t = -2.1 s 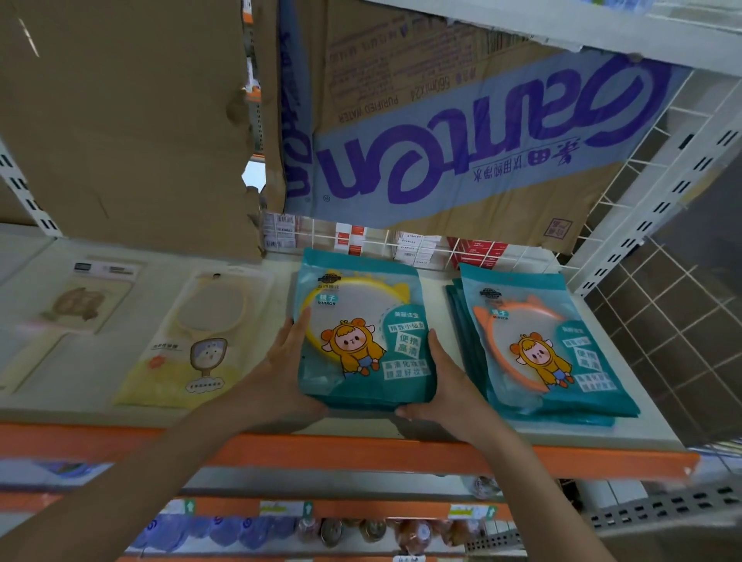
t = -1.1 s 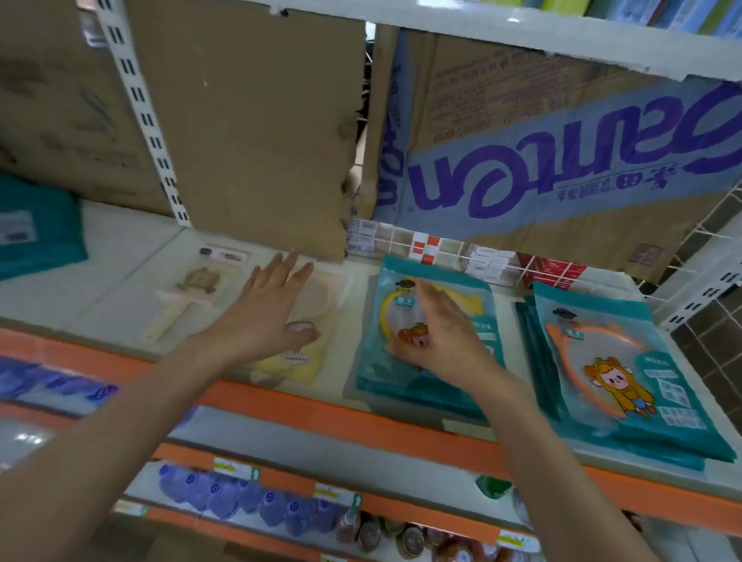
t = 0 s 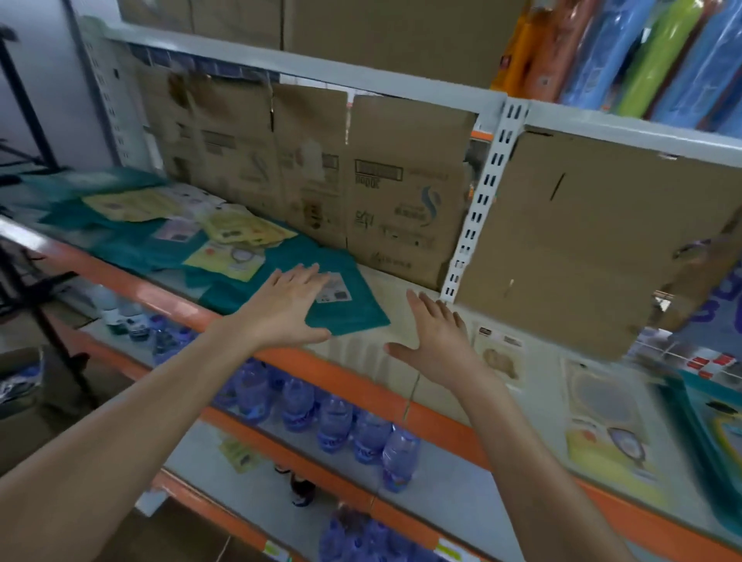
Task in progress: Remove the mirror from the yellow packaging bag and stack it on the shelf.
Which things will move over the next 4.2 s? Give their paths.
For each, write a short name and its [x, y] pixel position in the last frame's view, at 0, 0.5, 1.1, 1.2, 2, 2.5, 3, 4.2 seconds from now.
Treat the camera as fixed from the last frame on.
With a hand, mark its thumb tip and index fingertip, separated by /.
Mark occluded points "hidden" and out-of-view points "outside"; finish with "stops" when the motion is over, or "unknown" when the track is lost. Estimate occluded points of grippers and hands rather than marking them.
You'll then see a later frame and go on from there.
yellow packet with green mirror: [246, 227] [246, 227] [246, 227] [246, 227] [234, 233] [229, 230] [235, 210] [426, 273]
yellow packet with pink mirror: [145, 204] [145, 204] [145, 204] [145, 204] hidden hidden [122, 190] [283, 201]
left hand: [337, 328]/[336, 264] [257, 243]/[262, 203] [232, 214]/[241, 189] [222, 207]/[233, 188] unknown
right hand: [383, 341]/[408, 284] [289, 255]/[310, 218] [251, 229]/[279, 208] [243, 224]/[273, 210] [224, 221]/[254, 215] [224, 218]/[241, 217] [234, 203]/[238, 198] [440, 274]/[438, 267]

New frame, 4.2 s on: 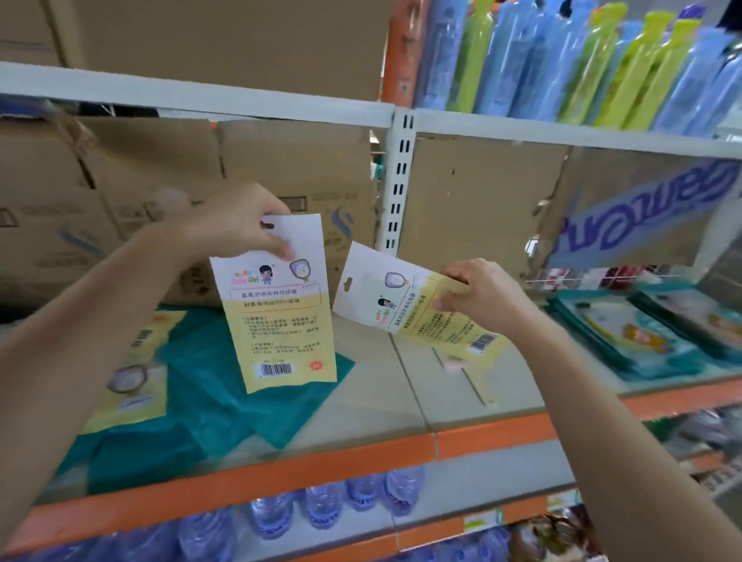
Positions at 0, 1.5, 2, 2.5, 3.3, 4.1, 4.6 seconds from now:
yellow packet with green mirror: [420, 306] [577, 299] [559, 295] [543, 270] [567, 261] [557, 310] [532, 352]
yellow packet with pink mirror: [278, 304] hidden [568, 318] stops
right hand: [433, 302]/[435, 297] [598, 289]/[603, 287] [580, 287]/[575, 283] [578, 283]/[571, 243] [595, 267]/[600, 275] [585, 309]/[584, 305] [579, 365]/[563, 343]

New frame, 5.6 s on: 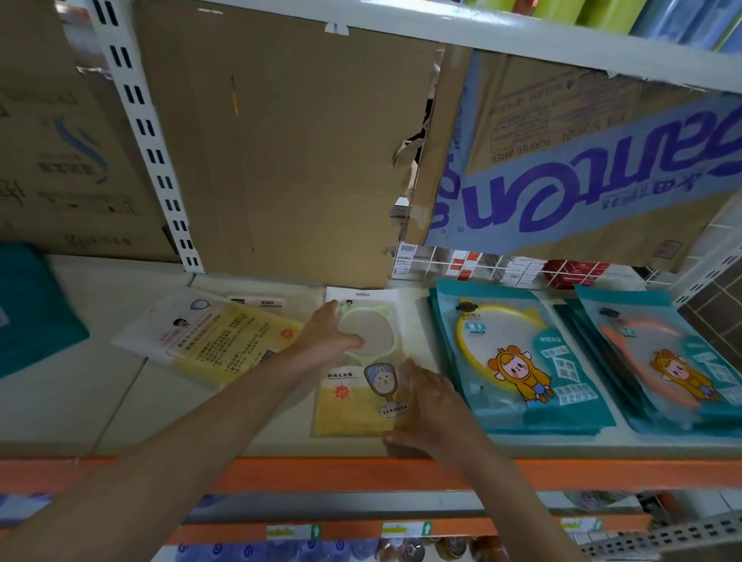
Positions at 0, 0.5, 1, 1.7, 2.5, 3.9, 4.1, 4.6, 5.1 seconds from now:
yellow packet with pink mirror: [211, 337] [211, 337] [231, 343] [231, 326] [219, 317] [292, 267] [318, 271] [319, 275] [329, 294]
left hand: [363, 338]/[341, 300] [370, 334]/[349, 294] [245, 296]/[240, 258] [199, 303]/[203, 264] [220, 301]/[205, 292] [249, 288]/[262, 256] [246, 289]/[268, 264] [294, 268]/[311, 280] [298, 262]/[303, 249]
right hand: [378, 429]/[399, 349] [379, 430]/[406, 342] [324, 358]/[341, 315] [277, 309]/[277, 305] [275, 282]/[264, 272] [335, 280]/[334, 257] [340, 273]/[333, 247] [342, 274]/[336, 245] [373, 336]/[368, 313]

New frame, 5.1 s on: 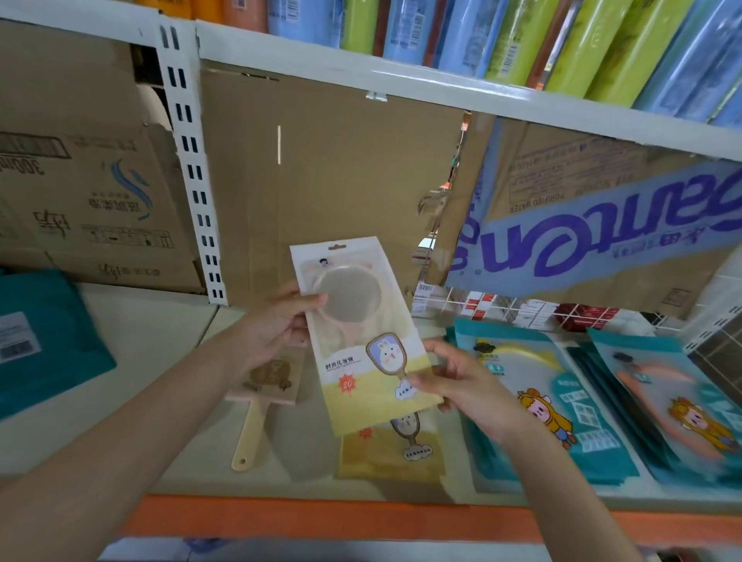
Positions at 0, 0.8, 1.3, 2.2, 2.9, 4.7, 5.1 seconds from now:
yellow packet with pink mirror: [362, 334] [389, 399] [387, 402] [387, 402] [388, 381] stops
teal bag with white mirror: [41, 338] [41, 338] [41, 338] [41, 338] [41, 338] outside outside
left hand: [329, 301]/[334, 288] [364, 363]/[360, 348] [381, 372]/[359, 345] [380, 398]/[366, 362] [211, 380]/[205, 325] unknown
right hand: [403, 377]/[398, 354] [422, 421]/[426, 399] [411, 389]/[419, 386] [410, 410]/[428, 419] [273, 388]/[274, 334] outside/[71, 287] outside/[43, 274]

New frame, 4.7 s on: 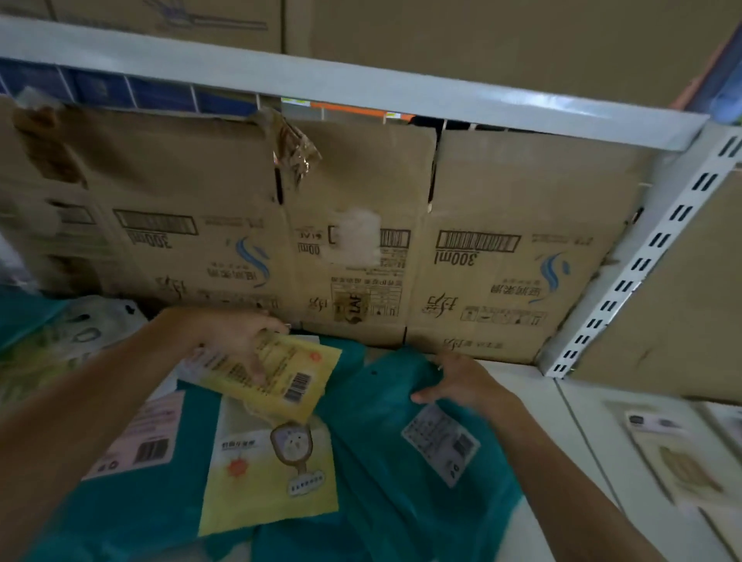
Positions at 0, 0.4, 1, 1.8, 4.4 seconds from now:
yellow and white mirror packet: hidden [259, 366] [241, 326] [442, 358] outside
teal bag with white mirror: [423, 452] [423, 452] [436, 437] [725, 445] outside
right hand: [406, 401]/[424, 363] [406, 390]/[424, 355] [437, 365]/[442, 340] [721, 393]/outside outside

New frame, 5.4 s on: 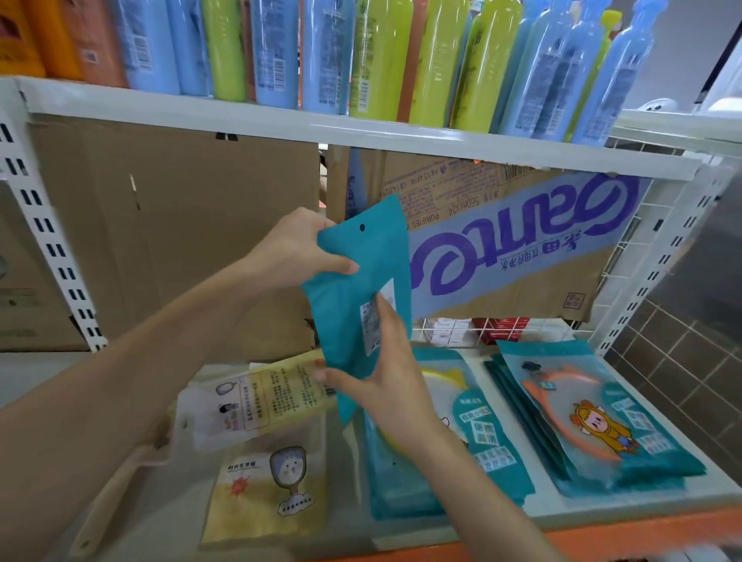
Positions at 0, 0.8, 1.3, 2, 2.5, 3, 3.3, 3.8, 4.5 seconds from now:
teal bag with white mirror: [362, 301] [404, 321] [404, 340] [393, 381] [435, 397] [435, 413] [437, 415] stops
left hand: [359, 268]/[359, 253] [382, 241]/[375, 242] [346, 319]/[349, 265] [351, 350]/[361, 311] [397, 366]/[393, 340] [400, 391]/[387, 359] [400, 386]/[379, 350] [404, 394]/[384, 360] [402, 383]/[384, 351]
right hand: [310, 368]/[373, 289] [429, 332]/[426, 334] [460, 342]/[463, 345] [456, 370]/[444, 371] [496, 457]/[493, 403] [495, 466]/[489, 413] [494, 464]/[495, 412] [482, 486]/[489, 408] [482, 497]/[494, 395]

